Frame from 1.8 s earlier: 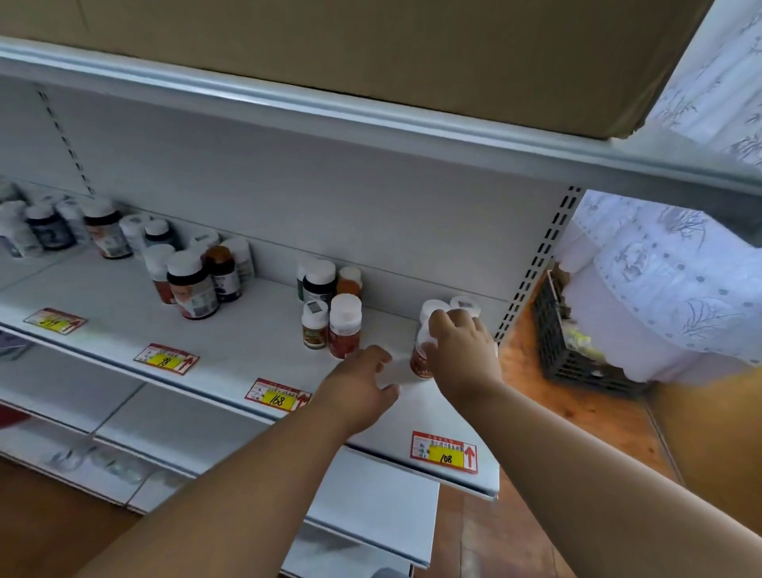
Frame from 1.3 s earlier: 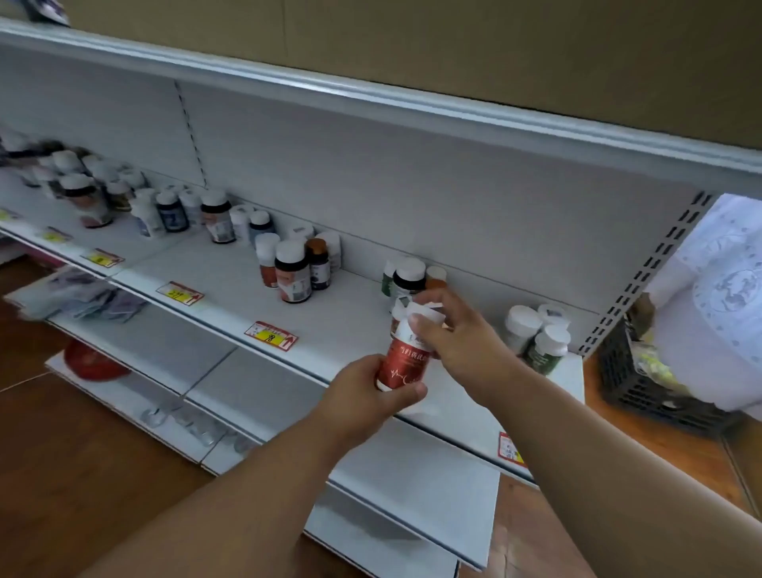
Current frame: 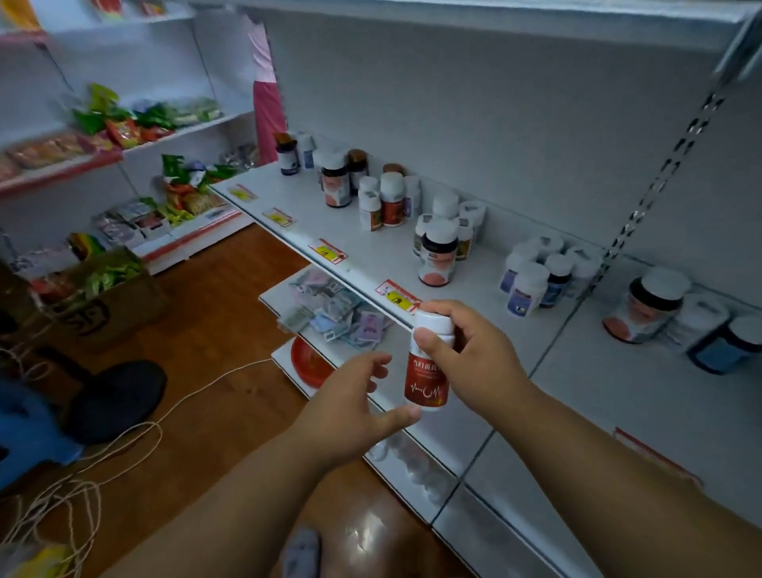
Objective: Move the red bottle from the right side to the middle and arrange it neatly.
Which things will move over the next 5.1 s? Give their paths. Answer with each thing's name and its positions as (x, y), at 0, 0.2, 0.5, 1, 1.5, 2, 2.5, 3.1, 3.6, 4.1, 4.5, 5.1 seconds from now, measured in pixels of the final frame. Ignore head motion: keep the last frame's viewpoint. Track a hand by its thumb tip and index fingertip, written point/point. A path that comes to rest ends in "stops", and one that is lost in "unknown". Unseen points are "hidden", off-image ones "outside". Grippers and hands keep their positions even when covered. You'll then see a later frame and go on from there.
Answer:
red bottle with white cap: (430, 361) (408, 320) (404, 265) (391, 246) (397, 245) (397, 245) (397, 245) (397, 245) (397, 245) (397, 245) (397, 245) hidden
black bottle with pink and white label: (438, 253) (438, 253) (438, 253) (438, 253) (441, 253) (444, 253) (485, 294) (605, 357) (628, 380) (633, 384) stops
left hand: (424, 412)/(396, 348) (383, 347)/(382, 309) (389, 300)/(394, 270) (387, 281)/(379, 268) (377, 276)/(387, 250) (391, 264)/(400, 254) (456, 299)/(481, 305) (580, 401)/(587, 350) (621, 436)/(599, 367) (614, 423)/(597, 344) (742, 427)/(761, 353) outside
right hand: (419, 331)/(421, 308) (408, 289)/(409, 272) (395, 251)/(412, 232) (383, 242)/(399, 228) (411, 219)/(425, 210) (448, 232)/(459, 223) (501, 241)/(506, 247) (622, 324)/(642, 304) (633, 367)/(644, 338) (686, 342)/(697, 321) outside outside

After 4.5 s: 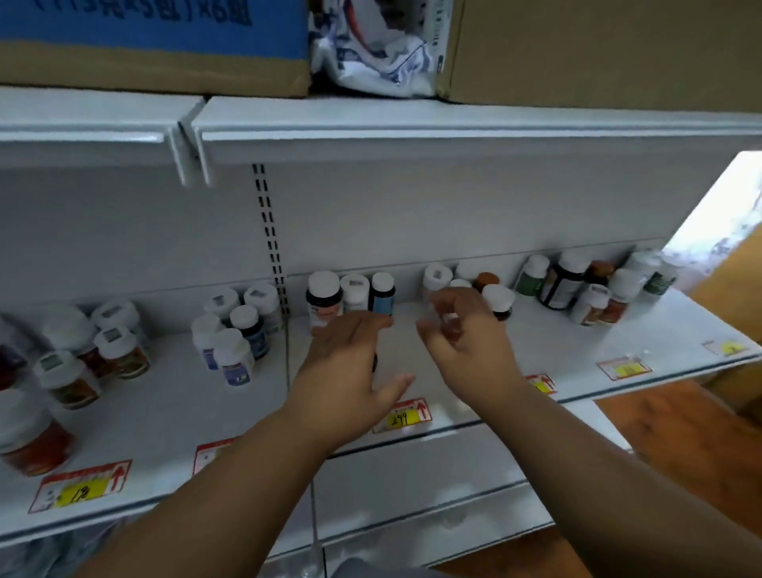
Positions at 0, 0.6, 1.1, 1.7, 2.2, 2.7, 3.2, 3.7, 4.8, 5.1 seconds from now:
green bottle with white cap: (661, 278) (661, 278) (661, 278) (666, 274) (702, 292) (626, 327) (595, 333) hidden (605, 331) (605, 331)
white bottle with plain cap: (641, 269) (641, 269) (641, 269) (641, 269) (641, 269) (641, 269) (641, 269) (641, 269) (699, 295) (713, 307)
left hand: (411, 373)/(389, 316) (647, 349)/(620, 309) (706, 313)/(682, 286) (718, 300)/(695, 279) (733, 302)/(682, 293) (634, 358)/(585, 332) (608, 364)/(571, 352) (687, 301)/(652, 275) (720, 309)/(687, 304) (725, 331)/(683, 313)
right hand: (422, 319)/(429, 304) (659, 325)/(669, 316) (699, 290)/(705, 281) (671, 268)/(680, 260) (712, 268)/(709, 270) (632, 325)/(636, 311) (602, 332)/(600, 320) (665, 280)/(667, 275) (707, 272)/(689, 272) (721, 296)/(718, 283)

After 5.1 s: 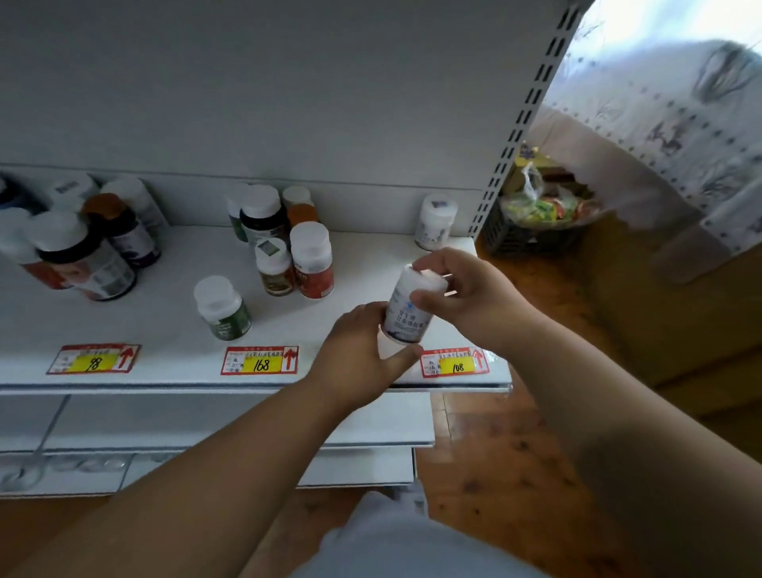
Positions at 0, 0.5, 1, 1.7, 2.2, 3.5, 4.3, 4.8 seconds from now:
red bottle with white cap: (312, 260) (312, 260) (312, 260) (312, 260) (312, 260) (293, 257) outside outside
white bottle with plain cap: (411, 305) (418, 307) (419, 303) (427, 301) (428, 308) (455, 311) stops
white bottle with sticker on cap: (435, 222) (435, 222) (433, 222) (469, 297) (462, 315) hidden hidden hidden
left hand: (419, 344)/(395, 306) (436, 339)/(402, 307) (450, 323)/(408, 263) (444, 316)/(424, 268) (432, 330)/(421, 280) (268, 293)/(258, 249) outside outside
right hand: (413, 292)/(416, 270) (416, 313)/(415, 282) (438, 221)/(441, 197) (471, 301)/(470, 270) (459, 328)/(461, 294) (294, 203)/(297, 190) outside outside

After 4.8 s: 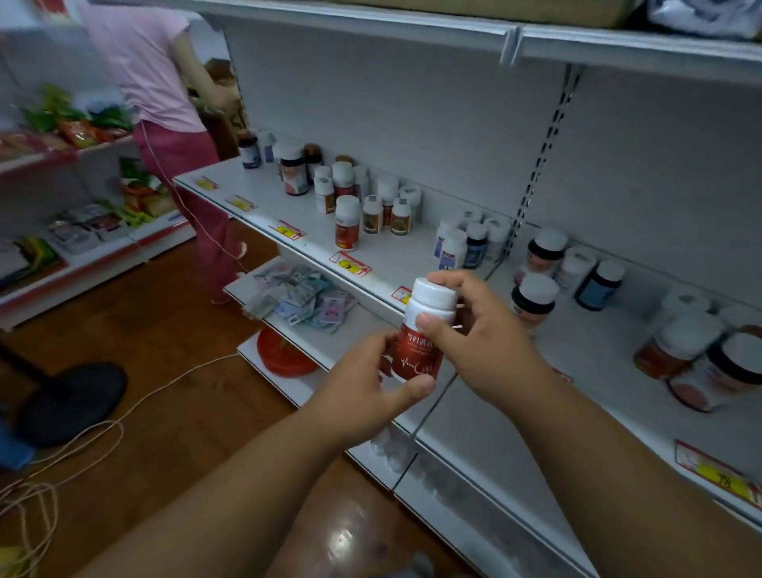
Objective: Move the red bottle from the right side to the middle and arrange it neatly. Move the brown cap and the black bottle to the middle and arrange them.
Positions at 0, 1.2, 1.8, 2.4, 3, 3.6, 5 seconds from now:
red bottle with white cap: (423, 334) (363, 231) stops
small white bottle with orange label: outside outside outside outside outside outside (412, 298)
left hand: (432, 378)/(413, 336) (341, 229)/(359, 204) (345, 224)/(365, 198) (565, 426)/(607, 398) outside outside (412, 331)/(402, 299)
right hand: (419, 316)/(424, 284) (352, 224)/(365, 206) (369, 216)/(386, 192) (636, 404)/(669, 382) outside outside (405, 281)/(421, 270)

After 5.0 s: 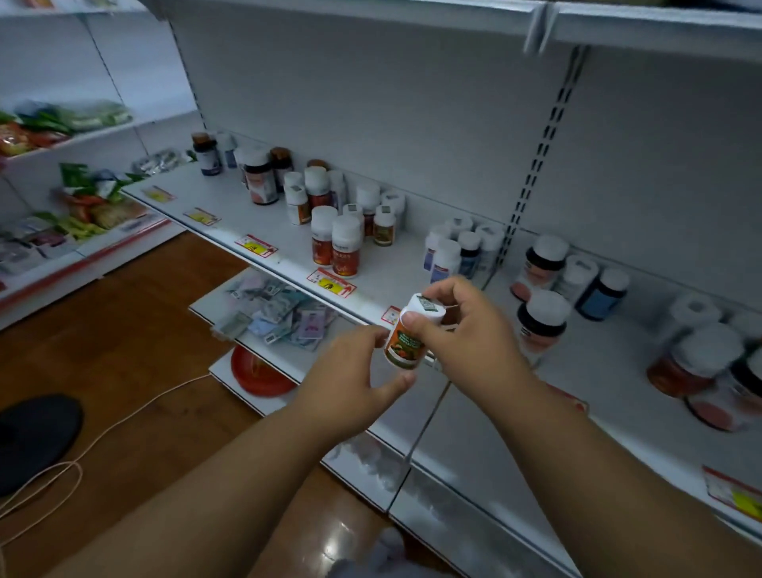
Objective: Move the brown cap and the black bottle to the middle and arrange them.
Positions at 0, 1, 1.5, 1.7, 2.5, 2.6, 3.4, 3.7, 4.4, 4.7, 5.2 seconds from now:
small white bottle with orange label: (412, 333) (395, 278) stops
dark purple bottle with brown cap: outside outside outside outside outside outside outside outside (723, 428) (732, 427) (732, 426)
left hand: (415, 372)/(399, 332) (382, 306)/(382, 284) (435, 326)/(448, 296) (577, 417)/(594, 379) outside outside outside outside (725, 489)/(672, 430) (726, 486)/(675, 426) outside
right hand: (404, 315)/(422, 301) (390, 270)/(399, 265) (492, 290)/(499, 287) (654, 386)/(667, 383) outside outside outside outside (717, 441)/(738, 399) (725, 439)/(739, 398) outside

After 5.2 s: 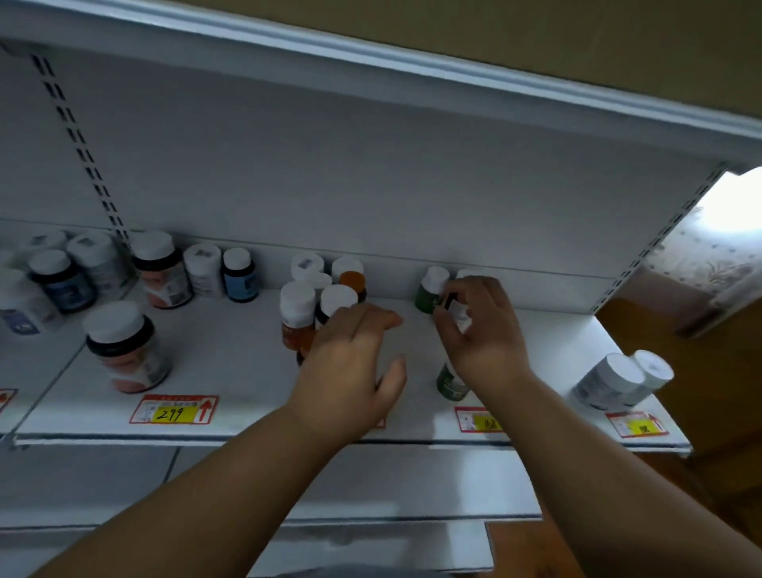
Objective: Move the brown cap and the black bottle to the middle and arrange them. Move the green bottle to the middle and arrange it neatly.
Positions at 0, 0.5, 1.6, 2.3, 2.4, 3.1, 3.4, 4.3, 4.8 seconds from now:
black bottle with pink and white label: (458, 298) (465, 307) (194, 347) (178, 310) (160, 314) (202, 344) (178, 349) (167, 337) (167, 337)
left hand: (395, 356)/(391, 322) (457, 338)/(439, 311) (140, 373)/(208, 377) (115, 345)/(192, 336) (96, 326)/(180, 329) (138, 364)/(151, 300) (130, 347)/(151, 304) (236, 326)/(243, 284) (424, 319)/(415, 285)
right hand: (439, 312)/(445, 290) (463, 294)/(480, 276) (193, 296)/(180, 278) (176, 255)/(177, 254) (151, 261)/(159, 251) (171, 328)/(202, 289) (149, 351)/(175, 303) (289, 297)/(297, 277) (433, 285)/(435, 259)

